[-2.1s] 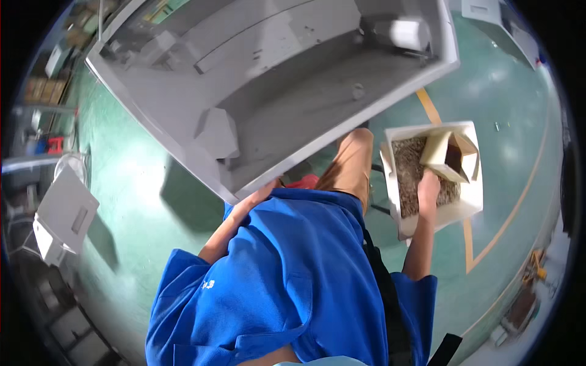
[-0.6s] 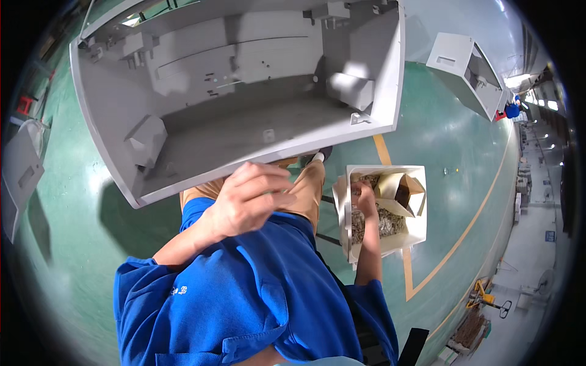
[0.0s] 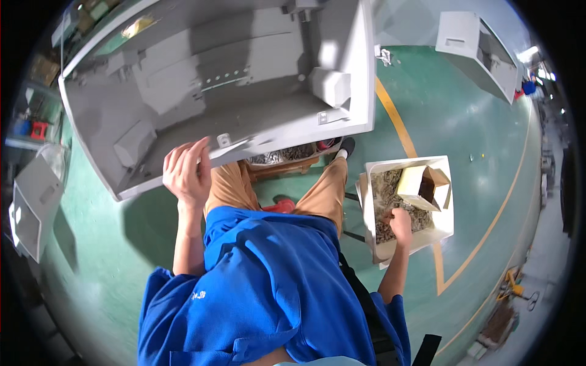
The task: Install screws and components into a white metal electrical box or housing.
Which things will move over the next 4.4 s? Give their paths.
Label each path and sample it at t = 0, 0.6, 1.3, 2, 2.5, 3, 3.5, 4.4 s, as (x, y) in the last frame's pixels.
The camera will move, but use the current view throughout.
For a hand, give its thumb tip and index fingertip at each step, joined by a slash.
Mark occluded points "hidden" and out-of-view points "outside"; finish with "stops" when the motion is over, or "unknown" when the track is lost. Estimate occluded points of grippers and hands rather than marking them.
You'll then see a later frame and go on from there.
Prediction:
white metal housing: (224, 91) (207, 81) (197, 119) (164, 120) (183, 115) (181, 116) (163, 124) (151, 140)
left hand: (203, 148)/(205, 139) (299, 145)/(280, 88) (212, 224)/(194, 175) (117, 195)/(102, 170) (133, 161)/(104, 138) (148, 163)/(117, 140) (147, 156)/(115, 135) (241, 179)/(250, 170)
right hand: (388, 219)/(388, 216) (370, 231)/(375, 217) (385, 226)/(388, 221) (389, 220)/(392, 219) (385, 211)/(390, 211) (383, 207)/(385, 205) (377, 203)/(378, 203) (435, 188)/(441, 182)

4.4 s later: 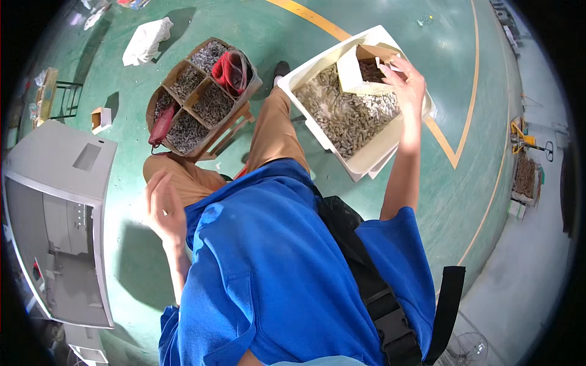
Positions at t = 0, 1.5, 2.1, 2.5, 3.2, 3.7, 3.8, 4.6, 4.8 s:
left hand: (169, 186)/(169, 173) (195, 193)/(198, 188) (196, 191)/(198, 188) (196, 192)/(198, 188) (195, 192)/(198, 188) (196, 192)/(198, 188) (196, 192)/(198, 187) (200, 188)/(201, 184) (203, 188)/(204, 185)
right hand: (383, 66)/(389, 56) (350, 111)/(351, 110) (353, 125)/(354, 120) (364, 98)/(365, 96) (381, 76)/(384, 70) (333, 92)/(335, 91) (333, 100)/(334, 95) (375, 72)/(378, 62) (350, 74)/(354, 64)

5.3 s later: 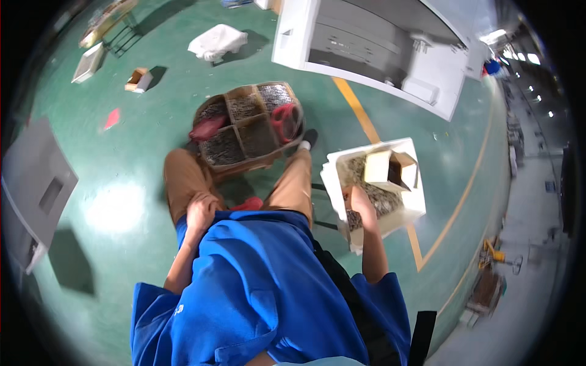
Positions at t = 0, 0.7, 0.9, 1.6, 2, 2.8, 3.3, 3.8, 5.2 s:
white metal housing: (375, 46) (375, 46) (375, 46) (375, 46) (375, 46) (375, 46) (375, 46) (375, 46) (257, 104)
left hand: (213, 202)/(215, 201) (210, 201)/(213, 199) (210, 201)/(213, 199) (209, 201)/(213, 199) (209, 202)/(213, 199) (207, 201)/(210, 199) (225, 206)/(231, 203) (285, 216)/(295, 213) (290, 195)/(305, 192)
right hand: (342, 202)/(341, 196) (376, 203)/(378, 198) (360, 194)/(362, 192) (356, 189)/(355, 189) (355, 190)/(356, 187) (356, 190)/(354, 184) (346, 190)/(348, 191) (398, 180)/(405, 172) (356, 186)/(364, 171)

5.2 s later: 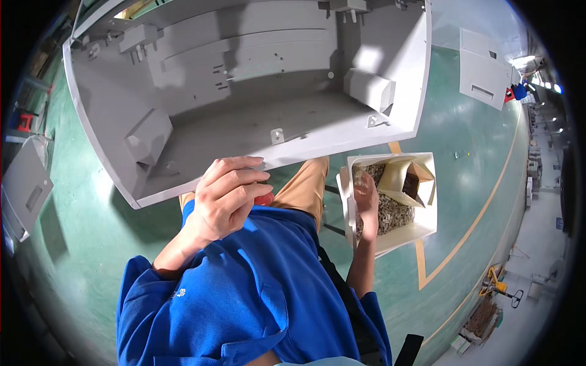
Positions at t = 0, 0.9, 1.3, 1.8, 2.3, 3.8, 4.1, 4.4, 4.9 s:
white metal housing: (252, 91) (240, 89) (224, 90) (247, 97) (236, 112) (129, 140) stops
left hand: (252, 188)/(266, 187) (266, 164)/(265, 162) (197, 138)/(199, 149) (256, 150)/(247, 109) (235, 189)/(208, 134) (177, 231)/(175, 234) (252, 182)/(258, 177) (241, 185)/(243, 181) (205, 179)/(204, 156)
right hand: (355, 189)/(366, 173) (354, 208)/(359, 194) (379, 216)/(377, 215) (366, 190)/(365, 192) (355, 186)/(359, 182) (365, 190)/(367, 185) (375, 193)/(377, 189) (388, 194)/(387, 194) (388, 194)/(386, 194)

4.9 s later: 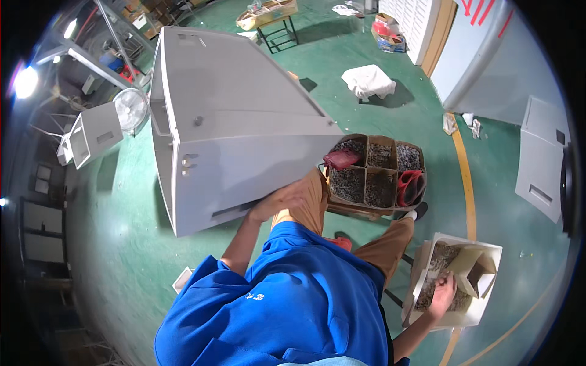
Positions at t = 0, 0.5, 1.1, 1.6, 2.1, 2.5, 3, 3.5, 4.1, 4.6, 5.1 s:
white metal housing: (233, 128) (233, 128) (188, 122) (179, 142) (179, 138) (171, 125) (150, 126) stops
small screw: hidden hidden (403, 161) (261, 63) (258, 54) (249, 47) hidden hidden hidden hidden hidden
left hand: (299, 201)/(305, 179) (284, 152)/(291, 145) (251, 174)/(252, 164) (225, 222)/(229, 210) (198, 233)/(210, 221) (182, 222)/(191, 211) (198, 189)/(212, 177) outside outside (358, 264)/(365, 260) (330, 236)/(332, 235)
right hand: (452, 275)/(450, 275) (434, 271)/(434, 271) (409, 156)/(407, 155) (261, 62)/(262, 60) (260, 51)/(261, 48) (252, 47)/(251, 45) (256, 84)/(259, 82) (347, 230)/(350, 230) (360, 344)/(364, 336) (439, 278)/(440, 275) (431, 278)/(433, 276)

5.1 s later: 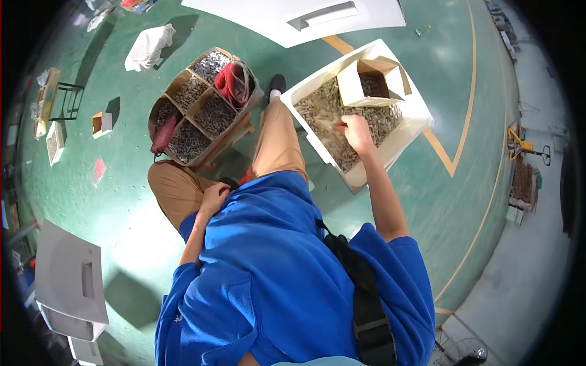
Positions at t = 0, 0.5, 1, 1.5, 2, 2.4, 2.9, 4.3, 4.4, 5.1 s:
white metal housing: (298, 16) (298, 16) (298, 16) (298, 16) (298, 16) outside (221, 3) (154, 72) (148, 74) (180, 74)
left hand: (227, 190)/(228, 185) (227, 188)/(228, 184) (227, 190)/(227, 186) (227, 190)/(228, 186) (244, 123)/(259, 112) (293, 76)/(323, 31) (216, 99)/(237, 63) (158, 199)/(162, 198) (155, 203)/(161, 203) (143, 211)/(122, 203)
right hand: (337, 130)/(338, 127) (319, 104)/(318, 102) (306, 113)/(307, 105) (324, 117)/(329, 115) (330, 110)/(332, 103) (310, 130)/(310, 123) (342, 136)/(340, 130) (372, 98)/(376, 96) (357, 126)/(365, 124) (338, 118)/(343, 121)

